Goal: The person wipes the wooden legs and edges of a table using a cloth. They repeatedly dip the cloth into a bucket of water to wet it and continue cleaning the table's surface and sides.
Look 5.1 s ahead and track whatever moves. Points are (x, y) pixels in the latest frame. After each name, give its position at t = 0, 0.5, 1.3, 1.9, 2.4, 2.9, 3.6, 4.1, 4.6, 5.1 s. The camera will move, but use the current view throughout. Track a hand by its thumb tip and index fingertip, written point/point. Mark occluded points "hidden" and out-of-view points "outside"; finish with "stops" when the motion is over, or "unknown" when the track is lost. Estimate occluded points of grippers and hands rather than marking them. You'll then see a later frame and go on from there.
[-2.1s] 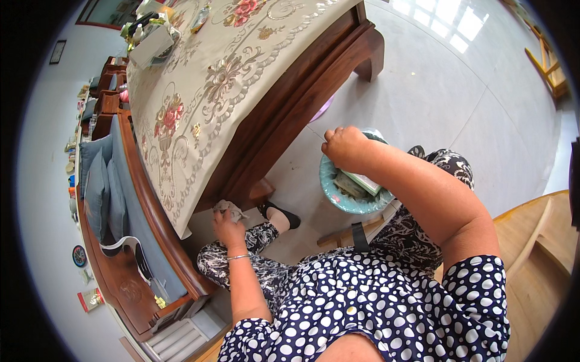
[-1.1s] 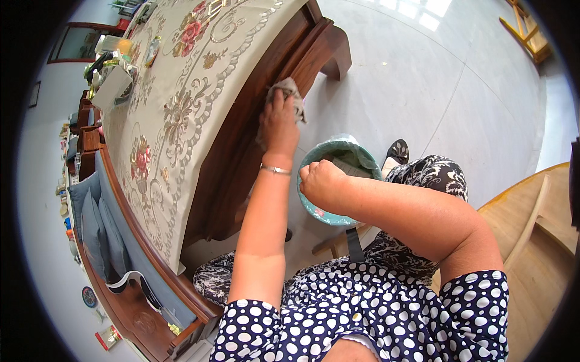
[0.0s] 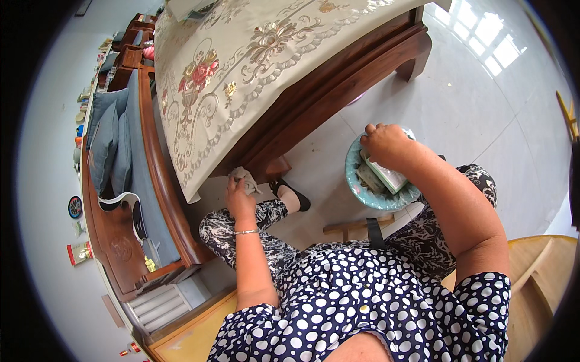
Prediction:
gray-beige cleaning cloth: (243, 180) (265, 159) (380, 60) (403, 49) (322, 110) (248, 177) (276, 153) (346, 90) (401, 36) (359, 69)
left hand: (248, 192)/(244, 177) (270, 173)/(266, 154) (375, 72)/(384, 60) (397, 59)/(404, 48) (318, 128)/(324, 110) (256, 188)/(249, 175) (279, 164)/(274, 147) (342, 103)/(347, 87) (401, 48)/(404, 39) (359, 79)/(358, 63)
right hand: (375, 157)/(369, 145) (373, 170)/(365, 156) (372, 177)/(366, 162) (366, 175)/(361, 152) (376, 166)/(370, 150) (379, 158)/(372, 148) (378, 176)/(368, 158) (376, 176)/(370, 162) (373, 171)/(368, 155) (379, 165)/(370, 148)

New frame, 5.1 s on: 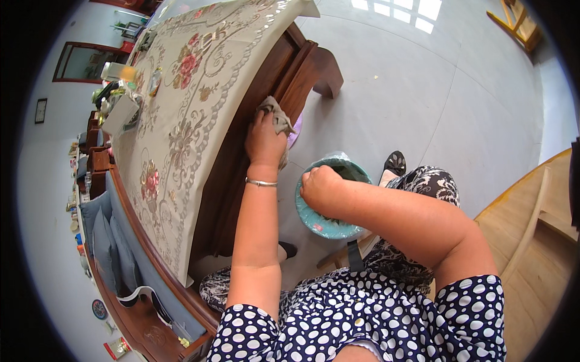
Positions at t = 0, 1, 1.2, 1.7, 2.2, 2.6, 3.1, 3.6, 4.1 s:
gray-beige cleaning cloth: (274, 119) (223, 244) (228, 232) (254, 162) (293, 60) (284, 64) (241, 164) (218, 234) (214, 253)
left hand: (278, 129)/(271, 114) (226, 247)/(217, 241) (234, 235)/(222, 227) (258, 170)/(252, 155) (293, 75)/(299, 58) (282, 78)/(283, 74) (243, 179)/(248, 169) (221, 247)/(222, 239) (204, 256)/(198, 250)
right hand: (326, 204)/(313, 190) (323, 192)/(316, 185) (326, 198)/(317, 189) (332, 208)/(317, 195) (326, 219)/(314, 195) (324, 210)/(312, 193) (324, 195)/(312, 184) (321, 191)/(314, 184) (325, 190)/(319, 182)

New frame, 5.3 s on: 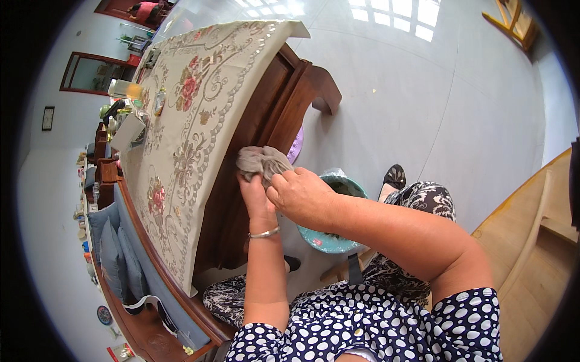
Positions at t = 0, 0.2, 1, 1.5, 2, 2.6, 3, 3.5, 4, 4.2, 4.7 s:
gray-beige cleaning cloth: (263, 164) (271, 185) (281, 263) (279, 180) (288, 122) (225, 232) (237, 215) (253, 191) (323, 64) (337, 57) (278, 154)
left hand: (260, 168)/(255, 158) (276, 196)/(270, 176) (266, 255)/(255, 247) (203, 257)/(184, 249) (196, 259)/(186, 251) (199, 257)/(188, 251) (199, 255)/(188, 250) (196, 259)/(185, 255) stops
right hand: (289, 205)/(285, 197) (273, 189)/(271, 180) (260, 263)/(265, 233) (285, 175)/(276, 165) (270, 99)/(272, 95) (210, 233)/(211, 231) (208, 252)/(207, 253) (233, 174)/(235, 176) (297, 41)/(297, 49) (312, 35)/(310, 38) (256, 134)/(262, 131)

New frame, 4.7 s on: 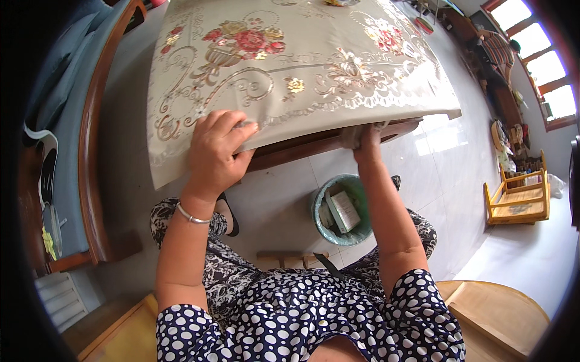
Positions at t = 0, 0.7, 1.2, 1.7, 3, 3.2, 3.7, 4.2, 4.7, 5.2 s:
gray-beige cleaning cloth: (357, 136) (231, 183) (302, 159) (396, 135) (269, 167) (231, 187) (312, 154) (376, 139) (418, 133) (390, 135)
left hand: (243, 148)/(253, 128) (210, 122)/(207, 105) (202, 118)/(202, 101) (199, 117)/(201, 103) (212, 117)/(209, 105) (210, 118)/(207, 106) (203, 116)/(204, 106) (198, 117)/(200, 106) (202, 115)/(205, 104) (203, 118)/(203, 109)
right hand: (368, 113)/(360, 111) (231, 152)/(231, 145) (313, 131)/(294, 133) (409, 114)/(397, 110) (266, 159)/(283, 138) (219, 175)/(233, 153) (322, 127)/(313, 126) (387, 117)/(380, 115) (432, 113)/(429, 110) (404, 109)/(408, 104)

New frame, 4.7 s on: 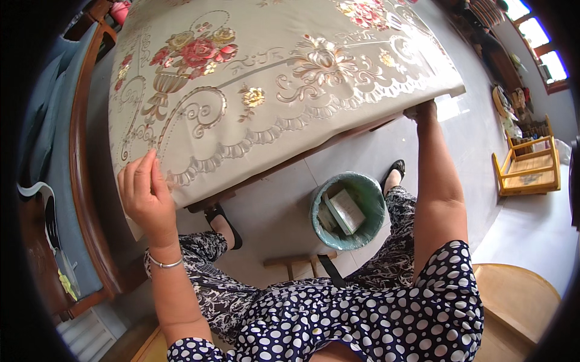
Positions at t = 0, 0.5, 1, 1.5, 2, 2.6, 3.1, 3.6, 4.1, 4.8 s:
gray-beige cleaning cloth: (414, 111) (383, 122) (248, 184) (250, 189) (340, 136) (213, 211) (343, 140) (406, 111) (387, 119) (230, 207)
right hand: (427, 88)/(423, 84) (395, 91)/(399, 84) (252, 149)/(253, 140) (252, 153)/(243, 156) (344, 109)/(332, 105) (203, 180)/(199, 176) (349, 111)/(339, 110) (411, 86)/(402, 86) (395, 91)/(412, 83) (224, 179)/(230, 157)

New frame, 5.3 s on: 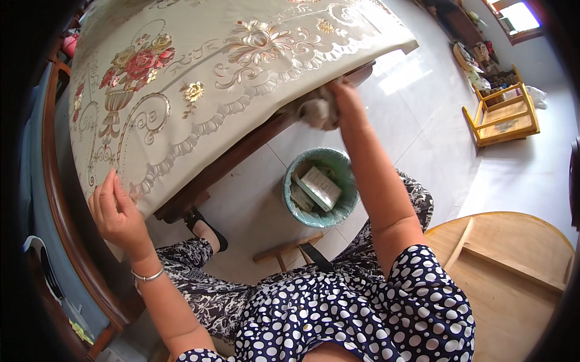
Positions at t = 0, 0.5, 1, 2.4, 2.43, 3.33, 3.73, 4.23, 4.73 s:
gray-beige cleaning cloth: (317, 110) (387, 73) (366, 81) (279, 142) (288, 135) (376, 75) (322, 101) (230, 173) (187, 225)
left hand: (117, 177)/(113, 169) (110, 184)/(107, 172) (115, 177)/(112, 168) (124, 172)/(119, 167) (124, 171)/(119, 166) (118, 179)/(115, 170) (122, 172)/(117, 167) (130, 170)/(122, 166) (130, 170)/(121, 165)
right hand: (325, 77)/(321, 73) (385, 50)/(378, 50) (366, 56)/(366, 56) (272, 104)/(264, 104) (284, 98)/(276, 98) (377, 47)/(366, 52) (329, 71)/(326, 64) (230, 154)/(243, 127) (174, 221)/(162, 198)

